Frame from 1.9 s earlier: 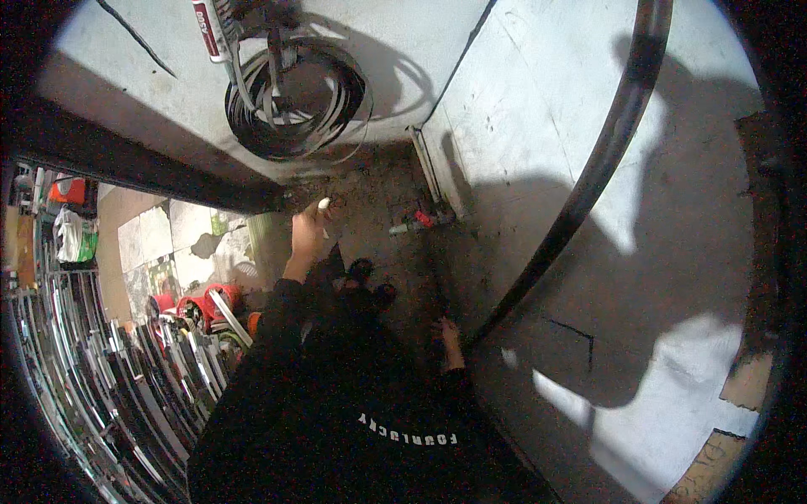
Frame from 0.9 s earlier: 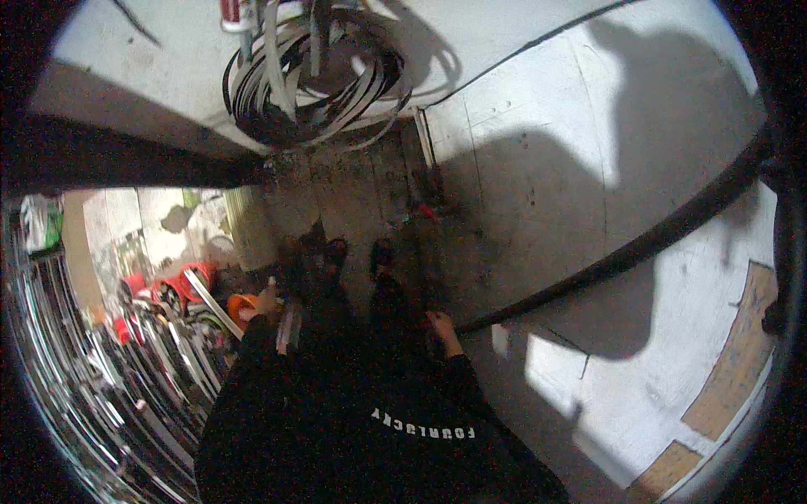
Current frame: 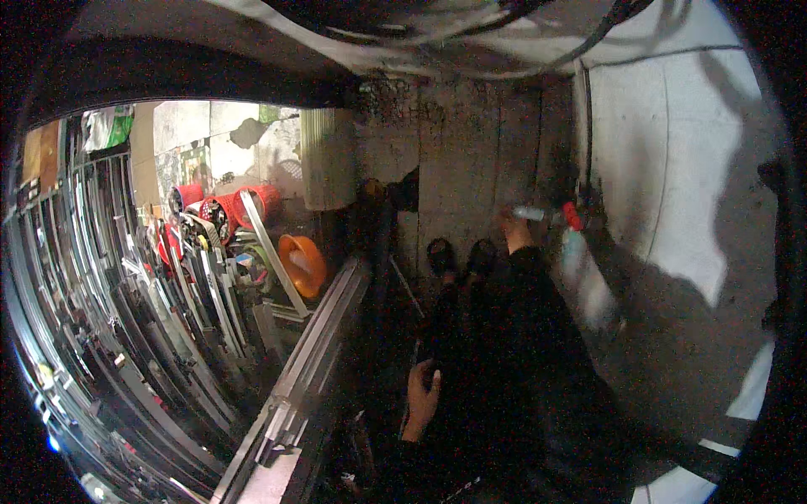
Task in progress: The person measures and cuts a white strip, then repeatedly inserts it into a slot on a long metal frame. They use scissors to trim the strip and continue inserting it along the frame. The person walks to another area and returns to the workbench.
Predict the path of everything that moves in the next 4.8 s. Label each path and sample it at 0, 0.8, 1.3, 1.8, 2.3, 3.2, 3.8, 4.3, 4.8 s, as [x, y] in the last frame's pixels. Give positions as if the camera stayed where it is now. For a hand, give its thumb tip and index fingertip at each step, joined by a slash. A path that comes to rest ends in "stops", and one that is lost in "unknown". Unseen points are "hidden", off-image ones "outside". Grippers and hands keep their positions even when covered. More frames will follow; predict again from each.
left hand: [437, 372]/[430, 361] [422, 353]/[418, 346] [426, 241]/[444, 230] [459, 218]/[458, 216] [310, 316]/[311, 321] [306, 351]/[296, 365] [323, 380]/[320, 395] [356, 345]/[354, 358] [364, 334]/[368, 334]
right hand: [509, 202]/[502, 199] [503, 212]/[501, 209] [472, 234]/[467, 230] [473, 226]/[463, 238] [549, 193]/[564, 197] [464, 204]/[477, 198] unknown

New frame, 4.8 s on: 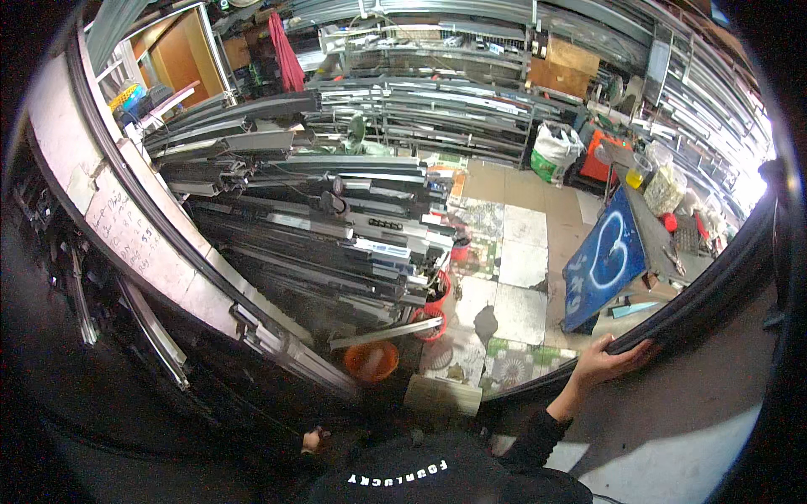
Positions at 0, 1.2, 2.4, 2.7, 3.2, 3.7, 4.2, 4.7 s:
left hand: [327, 428]/[322, 423] [225, 455]/[222, 449] [401, 394]/[403, 392] [427, 372]/[435, 380] [528, 344]/[532, 350] [499, 341]/[495, 340] [516, 300]/[508, 307] [512, 322]/[505, 320]
right hand: [619, 335]/[649, 338] [630, 315]/[655, 319] [610, 341]/[643, 350] [609, 351]/[639, 362] [602, 352]/[633, 356] [568, 394]/[583, 404] [522, 364]/[526, 376] [538, 359]/[541, 372]

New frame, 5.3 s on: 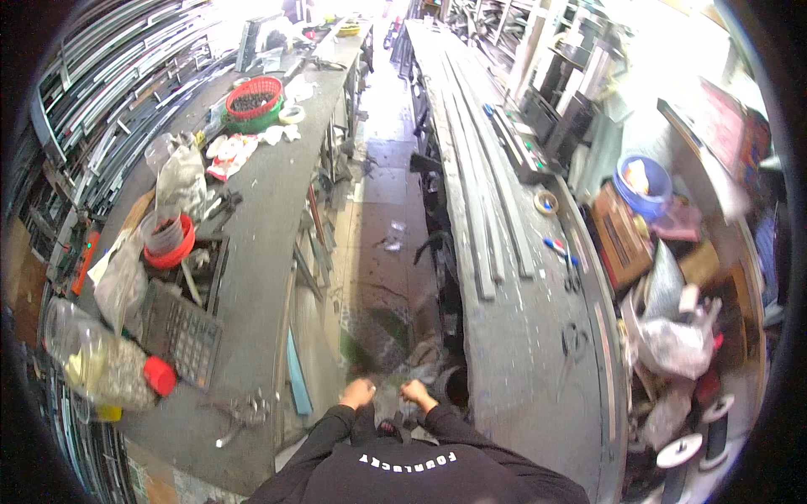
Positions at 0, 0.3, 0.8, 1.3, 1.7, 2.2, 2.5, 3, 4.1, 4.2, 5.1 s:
left hand: [375, 392]/[371, 389] [374, 310]/[368, 313] [382, 200]/[381, 208] [375, 135]/[373, 137] [392, 122]/[389, 128] [377, 89]/[374, 93] [366, 109]/[362, 114] [368, 100]/[366, 106] [382, 102]/[381, 106] [381, 102]/[380, 106] [382, 91]/[382, 95]
right hand: [400, 386]/[400, 391] [389, 329]/[395, 331] [388, 216]/[394, 220] [379, 158]/[381, 162] [395, 110]/[400, 114] [393, 96]/[397, 98] [406, 97]/[407, 98] [390, 82]/[392, 83] [388, 85]/[388, 86] [388, 85]/[388, 87] [379, 89]/[378, 91]

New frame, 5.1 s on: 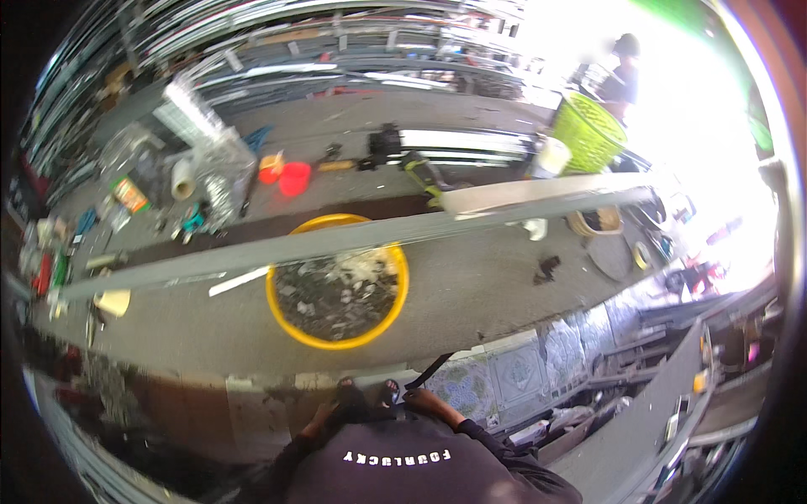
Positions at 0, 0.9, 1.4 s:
left hand: [348, 418]/[351, 417] [333, 422]/[334, 412] [201, 428]/[210, 429]
right hand: [404, 401]/[402, 397] [352, 373]/[358, 371] [271, 399]/[282, 400]

